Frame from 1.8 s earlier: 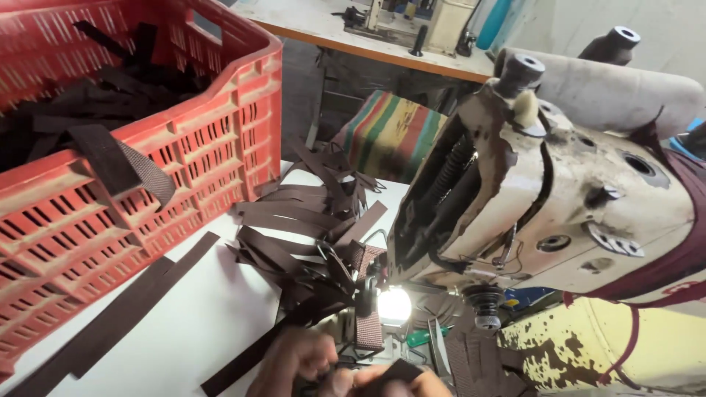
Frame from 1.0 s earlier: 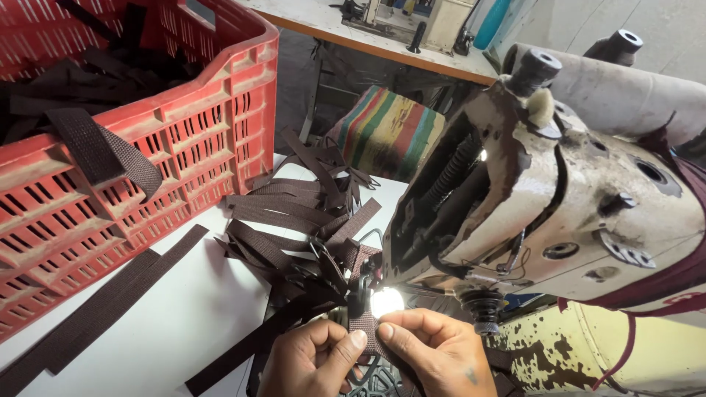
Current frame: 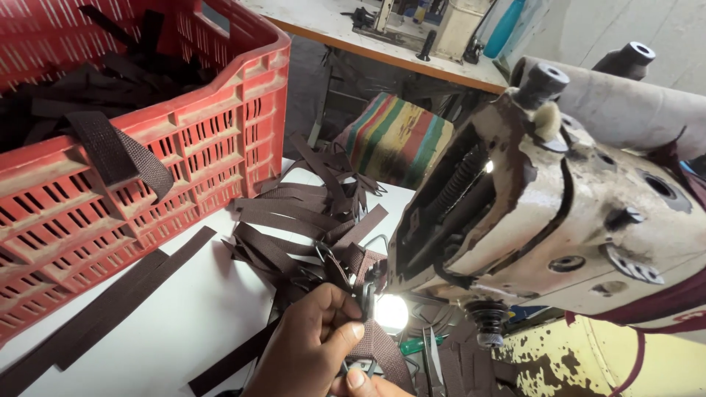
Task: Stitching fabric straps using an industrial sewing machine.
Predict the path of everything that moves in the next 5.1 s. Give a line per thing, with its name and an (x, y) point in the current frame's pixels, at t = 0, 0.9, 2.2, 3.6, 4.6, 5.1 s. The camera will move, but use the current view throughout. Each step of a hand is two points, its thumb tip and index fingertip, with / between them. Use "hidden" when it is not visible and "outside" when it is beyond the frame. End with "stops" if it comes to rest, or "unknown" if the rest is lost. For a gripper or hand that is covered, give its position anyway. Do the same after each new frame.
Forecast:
long brown webbing strap: (390, 357) (402, 331) (314, 270) hidden hidden hidden
short brown webbing piece: (362, 340) (361, 300) (354, 308) (354, 271) (354, 271) hidden
triangular metal ring: (357, 368) (363, 324) (380, 319) (368, 255) stops
left hand: (354, 333)/(358, 325) (360, 290)/(367, 279) (356, 319)/(363, 281) (366, 386)/(345, 329) outside outside
right hand: (354, 372)/(340, 388) (366, 331)/(341, 343) (396, 315)/(401, 312) (412, 345)/(402, 348) (461, 380)/(461, 380) (400, 349)/(403, 349)

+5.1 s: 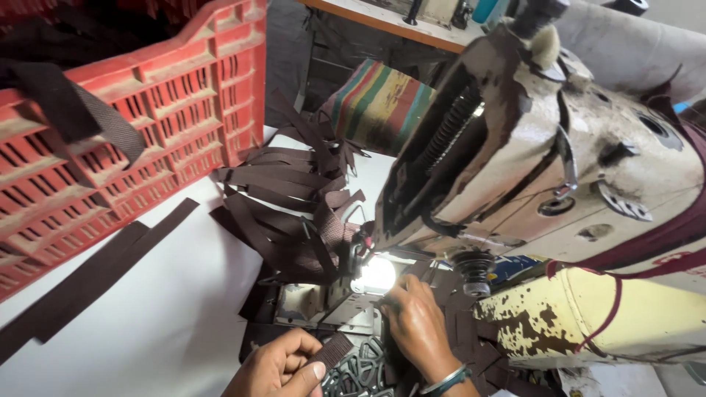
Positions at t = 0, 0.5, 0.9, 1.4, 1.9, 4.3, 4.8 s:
long brown webbing strap: (119, 268) (119, 268) (119, 268) (119, 268) (119, 268) (141, 272) (150, 270)
short brown webbing piece: (330, 354) (329, 351) (359, 372) (331, 337) (341, 355) (345, 288) (345, 288)
triangular metal ring: hidden (377, 342) (332, 353) (313, 298) (344, 321) hidden hidden
left hand: (315, 372)/(324, 362) (310, 365)/(337, 339) (332, 375)/(339, 348) (312, 333)/(309, 304) (325, 338)/(335, 298) (191, 256)/(184, 252) (189, 252)/(193, 243)
right hand: (385, 310)/(388, 310) (389, 348)/(378, 335) (367, 378)/(347, 362) (377, 362)/(362, 362) (356, 359)/(355, 362) unknown

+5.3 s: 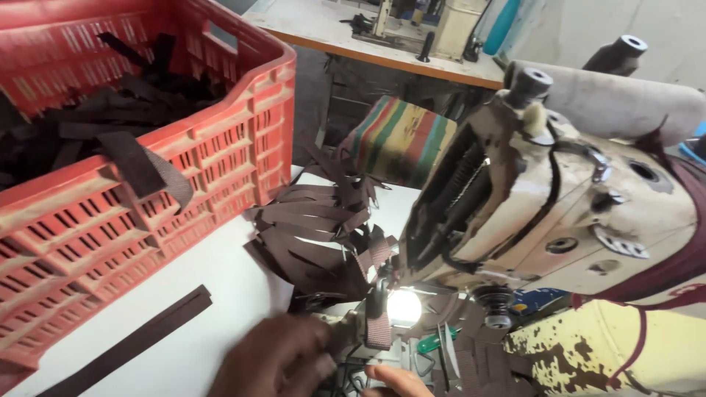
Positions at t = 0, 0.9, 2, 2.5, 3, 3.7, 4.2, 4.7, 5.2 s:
long brown webbing strap: (336, 353) (412, 348) (403, 353) (400, 332) (408, 320) (349, 282) (286, 310) hidden hidden
short brown webbing piece: (377, 329) (377, 336) (377, 344) (374, 324) (373, 305) (371, 307) (364, 291) (380, 320) hidden
triangular metal ring: (373, 355) (374, 372) hidden (374, 349) (377, 330) (401, 318) (400, 317) hidden hidden
left hand: (323, 365)/(327, 330) (372, 354)/(369, 350) (371, 342)/(374, 340) (366, 314)/(374, 303) (373, 294)/(377, 286) (369, 324)/(372, 288) (349, 313)/(354, 291) (371, 361)/(367, 322) (330, 331)/(334, 327)
right hand: (378, 392)/(372, 363) (422, 353)/(419, 340) unknown

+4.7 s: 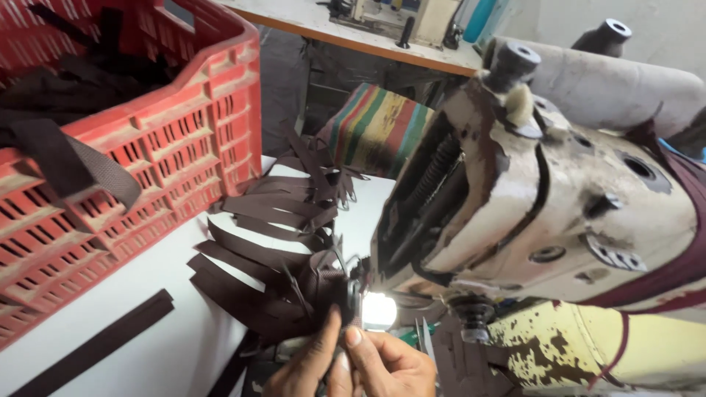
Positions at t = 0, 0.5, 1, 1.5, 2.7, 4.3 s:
short brown webbing piece: hidden hidden outside outside outside (347, 390)
triangular metal ring: hidden hidden hidden (373, 391) (385, 378) (352, 367)
left hand: (341, 357)/(337, 317) (298, 327)/(303, 322) outside/(356, 394) outside/(311, 374) outside/(336, 388) (333, 375)/(336, 333)
right hand: (355, 341)/(346, 346) (442, 359)/(457, 348) outside/(404, 389) (376, 391)/outside (403, 385)/(392, 365) outside

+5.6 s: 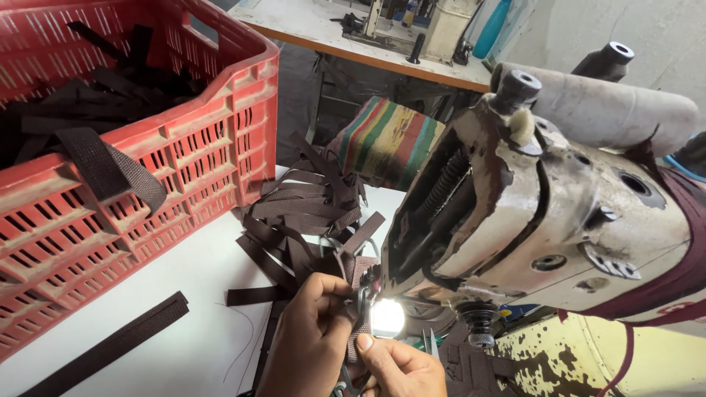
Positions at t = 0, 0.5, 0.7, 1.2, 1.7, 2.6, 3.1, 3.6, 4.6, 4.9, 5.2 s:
long brown webbing strap: (105, 347) (77, 361) (99, 345) (377, 379) (388, 361) (392, 366) (385, 360) (388, 348) (336, 316) (323, 280) (311, 283)
short brown webbing piece: (360, 336) (360, 338) (360, 338) (360, 338) (356, 343) (360, 345) (355, 345) (353, 330) (355, 316) (362, 322) (348, 314)
triangular metal ring: (355, 375) (358, 365) (358, 365) (358, 365) (356, 379) (357, 378) (355, 364) (353, 353) (366, 336) (386, 326) (378, 320)
left hand: (347, 319)/(352, 299) (164, 327)/(150, 304) (152, 322)/(140, 321) (335, 382)/(319, 372) (353, 357)/(353, 370) (353, 353)/(340, 343) (347, 341)/(354, 336) (333, 327)/(352, 302) (337, 314)/(361, 283) (344, 342)/(346, 300) (346, 325)/(350, 290)

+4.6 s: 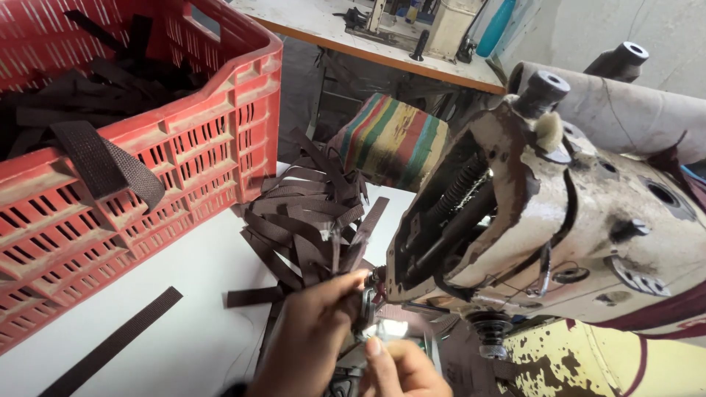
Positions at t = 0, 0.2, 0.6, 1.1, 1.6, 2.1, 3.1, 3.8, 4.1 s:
long brown webbing strap: (344, 314) (330, 278) (318, 281) (313, 274) (320, 304) (263, 330) (245, 319) stops
short brown webbing piece: (362, 314) (369, 320) (356, 312) (347, 300) (360, 332) (362, 321) hidden hidden hidden
short brown webbing piece: hidden hidden hidden hidden hidden hidden hidden (449, 378) outside
triangular metal ring: (372, 334) (392, 325) (384, 318) (382, 318) hidden hidden hidden hidden hidden
left hand: (346, 312)/(368, 281) (352, 341)/(354, 298) (354, 323)/(358, 289) (348, 304)/(348, 284) (336, 362)/(342, 365) unknown
right hand: (375, 345)/(370, 363) (390, 339)/(399, 315) (395, 322)/(400, 318) (395, 320)/(399, 317) (372, 361)/(361, 366) (374, 347)/(366, 354) (477, 370)/(479, 346) (475, 386)/(471, 376) outside/(391, 385)

